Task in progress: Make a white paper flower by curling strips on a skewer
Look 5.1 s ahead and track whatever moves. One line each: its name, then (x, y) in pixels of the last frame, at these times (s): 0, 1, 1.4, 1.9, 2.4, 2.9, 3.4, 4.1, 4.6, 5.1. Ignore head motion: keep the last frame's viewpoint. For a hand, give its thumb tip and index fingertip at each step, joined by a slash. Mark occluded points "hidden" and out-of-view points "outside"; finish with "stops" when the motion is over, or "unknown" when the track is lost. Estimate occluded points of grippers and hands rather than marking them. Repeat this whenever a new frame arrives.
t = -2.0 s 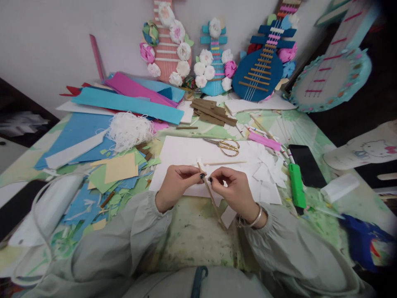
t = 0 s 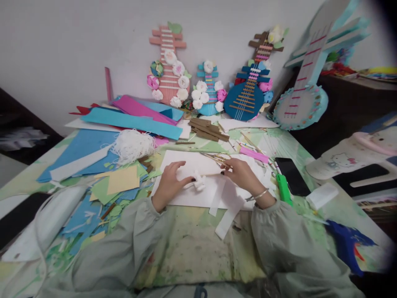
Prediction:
wooden skewer: (214, 175) (228, 170) (219, 175) (219, 173) (215, 178) (217, 180) (220, 181) (220, 179) (222, 178) (225, 179)
white crepe paper petal strip: (198, 182) (204, 187) (203, 188) (201, 190) (199, 194) (200, 199) (203, 196) stops
left hand: (194, 178)/(189, 165) (198, 184)/(195, 184) (200, 187)/(197, 185) (196, 188)/(195, 184) (199, 186)/(197, 174) (201, 189)/(199, 178) (201, 188)/(199, 179) (198, 186)/(197, 183) (199, 184)/(196, 175) (201, 186)/(200, 185)
right hand: (225, 172)/(222, 171) (213, 180)/(210, 173) (208, 178)/(205, 177) (207, 178)/(208, 181) (202, 183)/(205, 185) (203, 189)/(204, 186) (203, 188)/(205, 187) (207, 187)/(208, 187) (206, 184)/(205, 181) (208, 185)/(206, 184)

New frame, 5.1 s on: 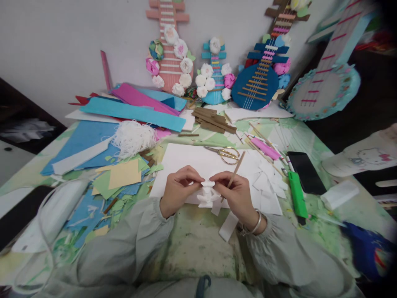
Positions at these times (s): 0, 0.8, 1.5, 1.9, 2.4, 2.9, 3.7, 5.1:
wooden skewer: (233, 177) (226, 193) (226, 180) (223, 179) (221, 177) (225, 189) (225, 189) (227, 184)
white crepe paper petal strip: (207, 194) (203, 192) (205, 201) (208, 197) (207, 196) (208, 191) (205, 198) (207, 202)
left hand: (205, 184)/(205, 183) (204, 184)/(201, 179) (208, 189)/(205, 186) (206, 187)/(202, 185) (208, 186)/(204, 184) (207, 192)/(206, 193) (209, 190)/(207, 187) (210, 189)/(212, 185)
right hand: (213, 183)/(211, 182) (213, 189)/(206, 189) (209, 187)/(208, 181) (208, 190)/(213, 187) (206, 192)/(211, 185) (215, 188)/(210, 189) (210, 190)/(208, 192) (219, 186)/(205, 182)

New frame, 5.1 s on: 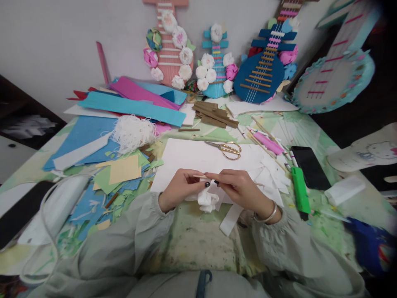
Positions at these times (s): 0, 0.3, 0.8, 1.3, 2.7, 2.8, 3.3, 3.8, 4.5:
left hand: (211, 184)/(213, 181) (209, 177)/(211, 182) (207, 176)/(211, 180) (208, 178)/(213, 179) (211, 185)/(214, 187) (211, 185)/(214, 187) (210, 186)/(214, 185) (209, 184)/(215, 180) (208, 183)/(216, 179)
right hand: (220, 181)/(205, 177) (221, 181)/(205, 177) (218, 182)/(211, 176) (219, 180)/(213, 175) (215, 181)/(226, 187) (215, 182)/(225, 188) (213, 181)/(223, 184) (214, 180)/(223, 182) (216, 178)/(226, 184)

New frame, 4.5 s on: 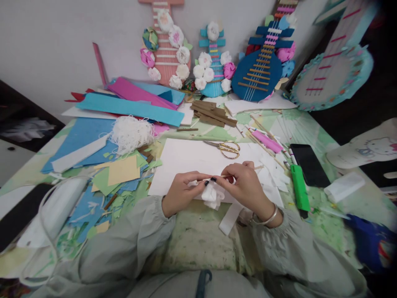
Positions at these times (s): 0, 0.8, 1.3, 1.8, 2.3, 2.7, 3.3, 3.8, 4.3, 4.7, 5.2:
wooden skewer: (227, 176) (228, 175) (227, 175) (225, 175) (223, 177) (223, 176) (223, 176) (223, 176) (225, 173) (229, 168) (227, 172)
white crepe paper petal strip: (212, 194) (211, 193) (212, 194) (212, 195) (210, 193) (208, 191) (209, 190) (210, 190) (207, 181) (210, 176) (209, 177)
left hand: (207, 183)/(214, 178) (206, 183)/(211, 177) (208, 186)/(210, 180) (207, 185)/(210, 181) (206, 185)/(212, 181) (207, 185)/(209, 180) (206, 184)/(210, 180) (207, 182)/(208, 180) (203, 177)/(199, 166) (202, 177)/(205, 176) (208, 179)/(208, 179)
right hand: (214, 177)/(225, 183) (214, 176)/(223, 181) (212, 177)/(222, 181) (211, 179)/(221, 181) (212, 179)/(218, 184) (210, 179)/(218, 181) (213, 177)/(217, 182) (211, 180)/(218, 181) (213, 175)/(220, 178) (218, 170)/(224, 173) (216, 171)/(221, 176)

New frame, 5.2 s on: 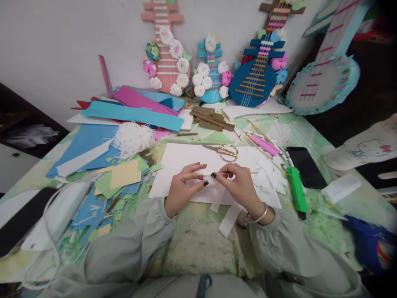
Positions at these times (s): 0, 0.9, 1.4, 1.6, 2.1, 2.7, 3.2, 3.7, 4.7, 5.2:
white crepe paper petal strip: (208, 180) (208, 180) (209, 182) (209, 181) (207, 184) (207, 189) (204, 194) (203, 200) (203, 194) (204, 191)
left hand: (206, 181)/(207, 181) (208, 186)/(209, 185) (208, 186)/(207, 187) (208, 186)/(207, 186) (203, 177)/(201, 171) (200, 179)/(205, 178) (203, 183)/(208, 185) (199, 189)/(203, 191) (200, 181)/(202, 186) (202, 179)/(202, 184)
right hand: (214, 174)/(219, 178) (214, 174)/(219, 178) (214, 175)/(220, 178) (214, 176)/(219, 177) (213, 176)/(218, 178) (211, 178)/(218, 180) (207, 181)/(213, 184) (206, 184)/(211, 188) (207, 181)/(213, 185) (210, 178)/(214, 182)

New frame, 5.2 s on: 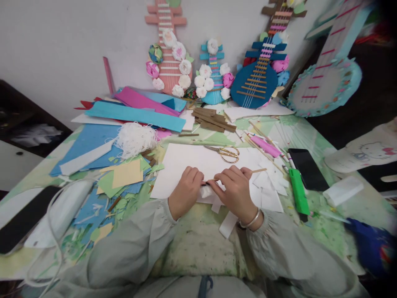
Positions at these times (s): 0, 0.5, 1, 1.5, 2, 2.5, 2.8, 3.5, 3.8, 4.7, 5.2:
white crepe paper petal strip: (206, 191) (206, 191) (206, 194) (206, 194) (204, 180) (204, 177) (200, 173) (205, 191) stops
left hand: (203, 180)/(204, 185) (205, 183)/(207, 181) (203, 183)/(207, 187) (203, 183)/(206, 189) (186, 162)/(201, 162) (204, 177)/(205, 166) (198, 171)/(199, 164) (213, 189)/(214, 187) (213, 189)/(215, 188) (212, 187)/(213, 190) (211, 186)/(210, 193)
right hand: (212, 178)/(216, 183) (211, 179)/(215, 183) (211, 182)/(215, 186) (210, 183)/(215, 186) (215, 173)/(218, 178) (217, 173)/(215, 176) (219, 173)/(215, 172) (215, 182)/(212, 175) (214, 181)/(216, 179) (212, 184)/(216, 184) (213, 184)/(218, 183)

